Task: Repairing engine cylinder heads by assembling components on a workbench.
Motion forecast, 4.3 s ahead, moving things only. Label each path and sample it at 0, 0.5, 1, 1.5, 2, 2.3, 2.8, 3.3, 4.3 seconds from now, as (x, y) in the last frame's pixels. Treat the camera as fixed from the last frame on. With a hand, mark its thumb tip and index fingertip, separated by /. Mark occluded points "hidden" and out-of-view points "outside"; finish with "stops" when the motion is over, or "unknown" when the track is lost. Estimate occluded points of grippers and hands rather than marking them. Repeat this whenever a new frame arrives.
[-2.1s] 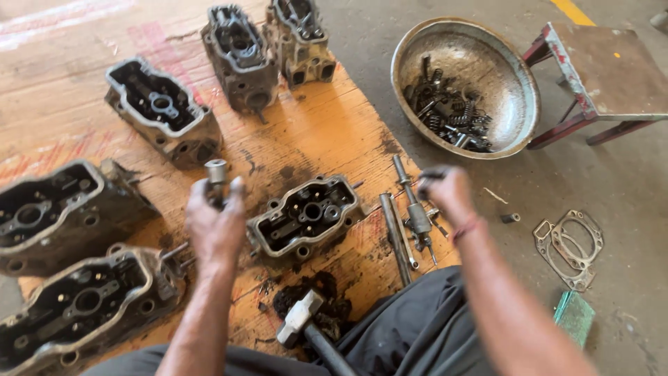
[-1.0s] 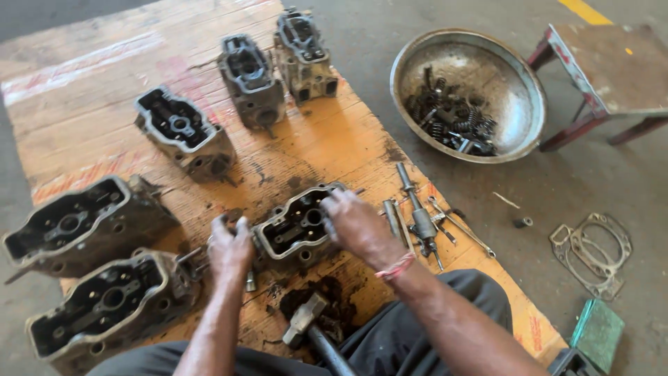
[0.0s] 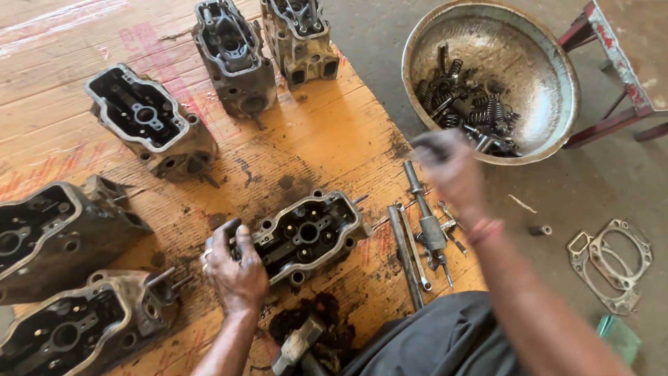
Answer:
right hand: (413, 153)/(414, 149) (334, 233)/(344, 221) (333, 210)/(357, 212) (342, 220)/(349, 220) (338, 230)/(351, 225) (341, 232)/(358, 217) (338, 213)/(360, 216) (338, 215)/(352, 215) (524, 37)/(531, 32)

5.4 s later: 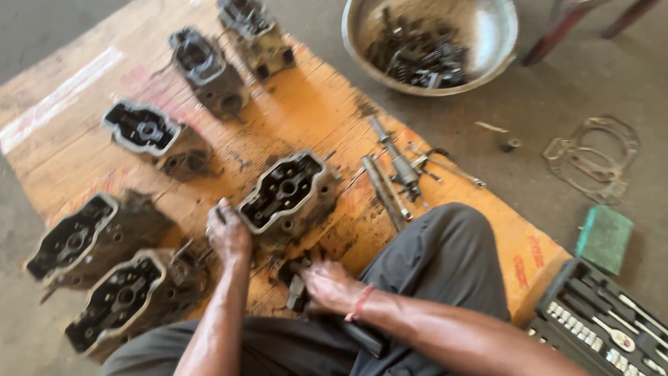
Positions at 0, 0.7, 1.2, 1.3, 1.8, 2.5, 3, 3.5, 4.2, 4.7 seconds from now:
grimy engine cylinder head: (287, 202) (279, 206) (279, 206) (279, 206) (284, 202) (291, 209) (299, 216) (303, 222) (280, 204) (283, 196)
steel socket with extension bar: hidden hidden (217, 237) (218, 232) hidden hidden (210, 257) stops
sledge hammer with black handle: (310, 298) (545, 211) (500, 251) stops
black greasy rag: (297, 272) (526, 209) (503, 226) stops
left hand: (222, 202)/(227, 210) (250, 248)/(226, 236) (224, 239)/(220, 242) (221, 225)/(230, 238) (217, 204)/(220, 221) (235, 216)/(242, 215) (233, 208)/(235, 220) (226, 209)/(239, 212) (204, 200)/(215, 205) (213, 180)/(215, 190)
right hand: (307, 301)/(296, 261) (533, 200)/(546, 170) (490, 219)/(500, 197) (446, 187)/(455, 164) (311, 150)/(316, 155) (319, 160)/(320, 168) (329, 169)/(338, 178) (343, 180)/(355, 196) (329, 164)/(332, 175) (345, 185)/(351, 173)

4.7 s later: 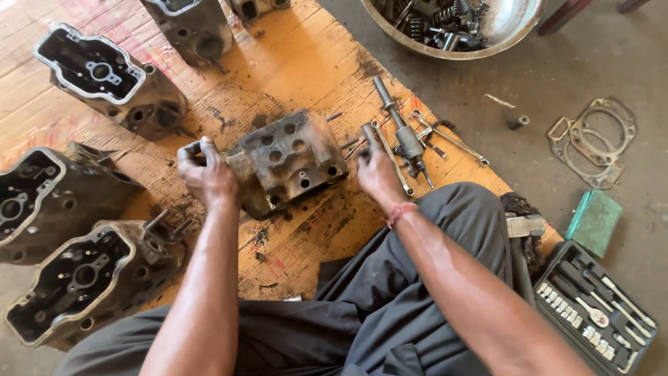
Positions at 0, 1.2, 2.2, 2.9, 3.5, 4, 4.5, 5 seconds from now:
grimy engine cylinder head: (286, 163) (276, 162) (276, 162) (280, 168) (288, 169) (287, 170) (281, 167) (267, 230)
left hand: (204, 136)/(205, 148) (199, 140)/(204, 152) (200, 141)/(205, 152) (202, 144)/(204, 156) (208, 146)/(209, 157) (205, 146)/(203, 158) (211, 151)/(177, 149) (243, 159)/(219, 118)
right hand: (358, 157)/(364, 144) (352, 191)/(356, 201) (334, 202)/(338, 213) (322, 226)/(325, 226) outside (340, 114)/(347, 105) (334, 144)/(343, 160) (296, 294)/(320, 282)

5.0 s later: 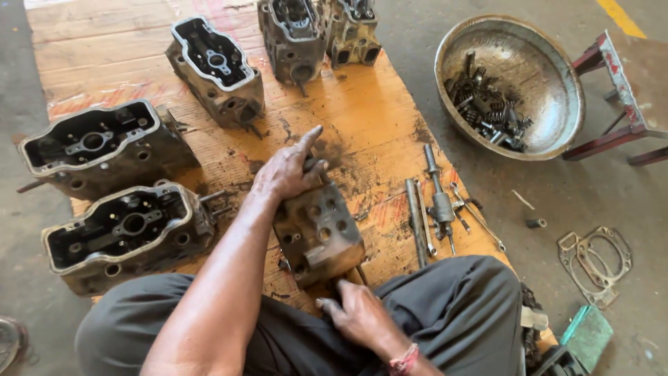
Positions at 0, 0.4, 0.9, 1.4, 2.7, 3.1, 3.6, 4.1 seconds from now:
grimy engine cylinder head: (316, 230) (318, 225) (315, 204) (325, 205) (325, 202) stops
left hand: (322, 162)/(314, 123) (286, 201)/(252, 198) (281, 229)/(282, 227) (297, 226)/(285, 210) (299, 229)/(292, 216) (299, 224)/(285, 214) (299, 224)/(292, 215) (279, 225)/(270, 217)
right hand: (324, 297)/(345, 294) (381, 239)/(381, 233) (357, 237)/(358, 209) (354, 238)/(362, 200) (353, 239)/(370, 200) (358, 236)/(381, 194) (350, 236)/(376, 195) (365, 224)/(386, 187)

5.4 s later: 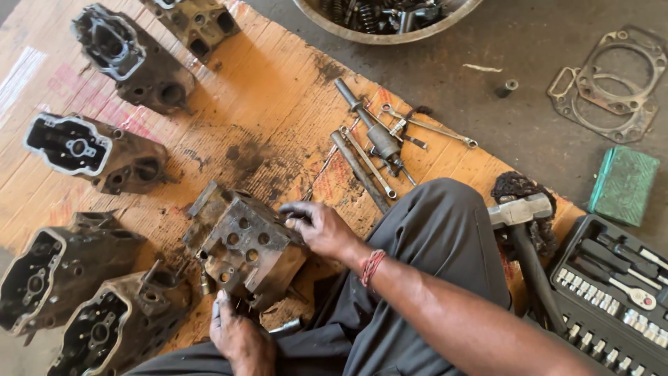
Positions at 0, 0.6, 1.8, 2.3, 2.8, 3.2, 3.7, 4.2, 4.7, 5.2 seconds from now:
left hand: (219, 297)/(229, 285) (222, 294)/(232, 286) (234, 292)/(234, 284) (232, 293)/(230, 284) (231, 294)/(227, 283) (226, 294)/(226, 285) (223, 295)/(225, 284) (222, 296)/(225, 285) (215, 297)/(230, 287) (223, 285)/(233, 290)

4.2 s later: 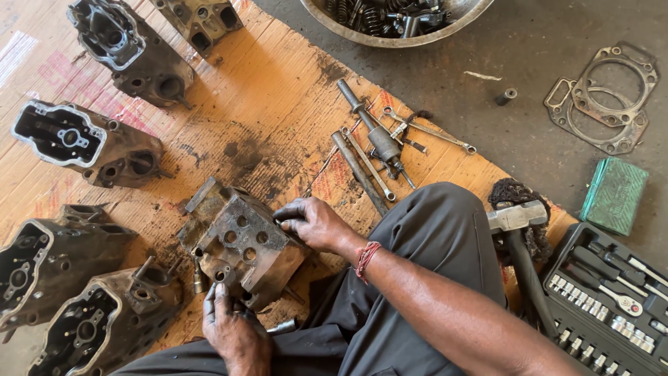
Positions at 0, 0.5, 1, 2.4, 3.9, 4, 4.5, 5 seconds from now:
grimy engine cylinder head: (244, 245) (242, 248) (237, 242) (243, 239) (243, 240) (242, 240) (236, 238) (232, 239)
left hand: (216, 289)/(219, 278) (208, 291)/(224, 280) (214, 279)/(225, 284) (196, 273)/(216, 273) (221, 279)/(223, 270) (221, 279)/(223, 269) (217, 278)/(219, 267) (212, 280)/(214, 273)
right hand: (282, 226)/(276, 217) (283, 225)/(278, 216) (288, 228)/(279, 222) (288, 226)/(281, 219) (290, 228)/(284, 222) (289, 227)/(284, 221) (281, 239)/(284, 222) (276, 254)/(283, 220)

